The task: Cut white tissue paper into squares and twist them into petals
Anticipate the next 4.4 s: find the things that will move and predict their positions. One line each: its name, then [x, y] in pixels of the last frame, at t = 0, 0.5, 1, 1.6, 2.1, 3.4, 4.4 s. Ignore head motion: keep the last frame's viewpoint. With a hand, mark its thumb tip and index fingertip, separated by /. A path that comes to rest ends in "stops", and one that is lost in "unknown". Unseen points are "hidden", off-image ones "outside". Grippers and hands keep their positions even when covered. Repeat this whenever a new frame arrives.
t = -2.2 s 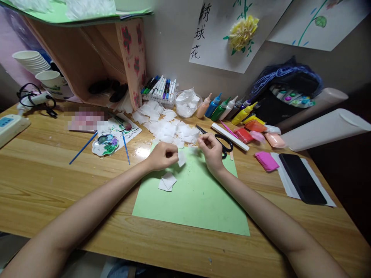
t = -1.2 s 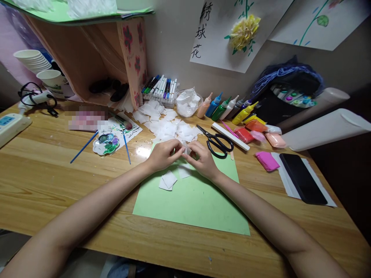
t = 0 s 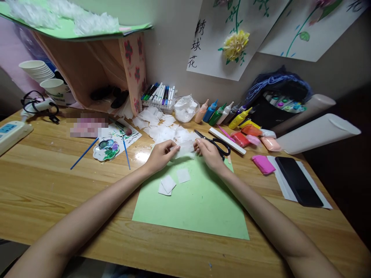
black scissors: [216, 144] [215, 140] [190, 172] [201, 153] [204, 152] [203, 151] [208, 156]
thin white tissue piece: [185, 148] [174, 133] [172, 113] [182, 124] [182, 125] [183, 127] [184, 128]
left hand: [180, 147]/[177, 152] [173, 123]/[166, 134] [169, 104]/[166, 117] [181, 116]/[177, 126] [181, 116]/[176, 126] [188, 119]/[179, 130] [187, 123]/[182, 130]
right hand: [199, 141]/[197, 149] [206, 144]/[212, 144] [196, 154]/[174, 173] [205, 142]/[182, 162] [207, 143]/[186, 160] [206, 147]/[188, 162] [221, 150]/[188, 166]

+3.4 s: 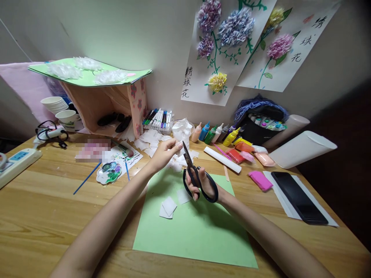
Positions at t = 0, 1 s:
right hand: [202, 169]/[188, 183] [215, 171]/[188, 187]

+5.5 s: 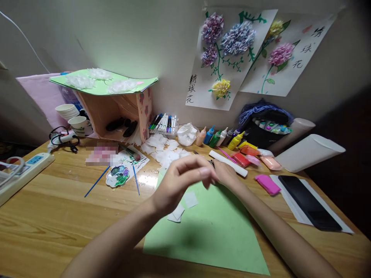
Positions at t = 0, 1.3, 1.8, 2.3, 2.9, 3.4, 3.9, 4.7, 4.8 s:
white tissue square: [190, 199] [196, 203] [201, 174] [195, 182] [194, 184] [191, 185] [199, 179] stops
left hand: [213, 174]/[220, 188] [193, 160]/[189, 152] [192, 165]/[193, 170] [188, 164]/[187, 166] [185, 163]/[186, 166] [184, 164]/[186, 168] [185, 164]/[186, 169] [194, 174]/[193, 176] [194, 175]/[194, 176]
right hand: [207, 166]/[211, 168] [197, 195]/[195, 199] [196, 172]/[195, 174] [191, 186]/[190, 181] [194, 180]/[193, 182] [192, 182]/[191, 185] [197, 174]/[197, 175] [199, 171]/[199, 172] [199, 171]/[199, 172]

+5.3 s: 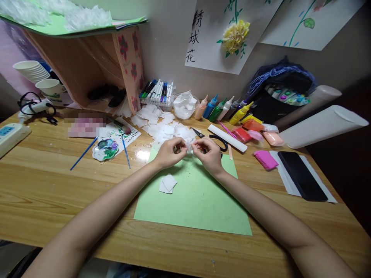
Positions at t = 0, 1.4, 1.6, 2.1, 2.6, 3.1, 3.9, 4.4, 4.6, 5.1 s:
white tissue square: [190, 149] [192, 147] [191, 150] [191, 149] [190, 147] [192, 143] [190, 141] [190, 141] [190, 139] [190, 146]
left hand: [185, 150]/[184, 151] [184, 150]/[182, 151] [182, 150]/[182, 151] [183, 150]/[182, 150] [189, 150]/[184, 150] [189, 143]/[181, 149] [187, 141]/[184, 147] [187, 142]/[185, 144] [187, 142]/[185, 145] [187, 146]/[185, 148]
right hand: [193, 145]/[193, 147] [199, 140]/[198, 143] [203, 137]/[202, 140] [195, 143]/[196, 145] [193, 144]/[195, 147] [197, 138]/[199, 141] [194, 142]/[194, 144] [194, 141]/[195, 144] [194, 142]/[199, 139] [194, 145]/[194, 148]

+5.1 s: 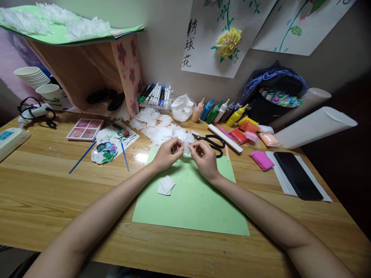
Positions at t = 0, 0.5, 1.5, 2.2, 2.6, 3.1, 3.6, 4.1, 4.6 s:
small stack of white tissue squares: [166, 185] [166, 185] [160, 189] [181, 150] [187, 152] stops
left hand: [184, 148]/[183, 150] [178, 144]/[177, 146] [166, 140]/[166, 134] [179, 140]/[175, 152] [177, 142]/[173, 151] [185, 147]/[181, 151] [185, 147]/[180, 150] [184, 146]/[179, 143] [186, 151]/[185, 150]
right hand: [191, 147]/[191, 150] [203, 137]/[203, 142] [165, 193]/[161, 186] [186, 149]/[183, 146] [193, 147]/[192, 146] [191, 148]/[190, 147] [190, 148]/[190, 151] [190, 147]/[192, 150] [191, 145]/[192, 150]

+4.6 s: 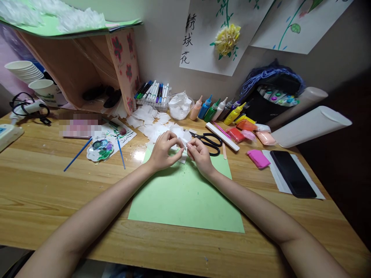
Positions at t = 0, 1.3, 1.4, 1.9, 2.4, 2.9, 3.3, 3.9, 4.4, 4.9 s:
left hand: [183, 149]/[182, 148] [177, 145]/[173, 146] [177, 142]/[173, 143] [182, 147]/[180, 146] [181, 147]/[177, 150] [178, 142]/[175, 146] [179, 144]/[180, 142] [182, 146]/[182, 145] [175, 145]/[174, 143] [175, 152]/[174, 151]
right hand: [188, 143]/[189, 149] [183, 147]/[183, 151] [183, 146]/[184, 150] [186, 144]/[187, 161] [184, 145]/[186, 162] [184, 147]/[184, 143] [183, 146]/[186, 154] [194, 139]/[185, 151] [181, 150]/[180, 154] [179, 150]/[183, 161]

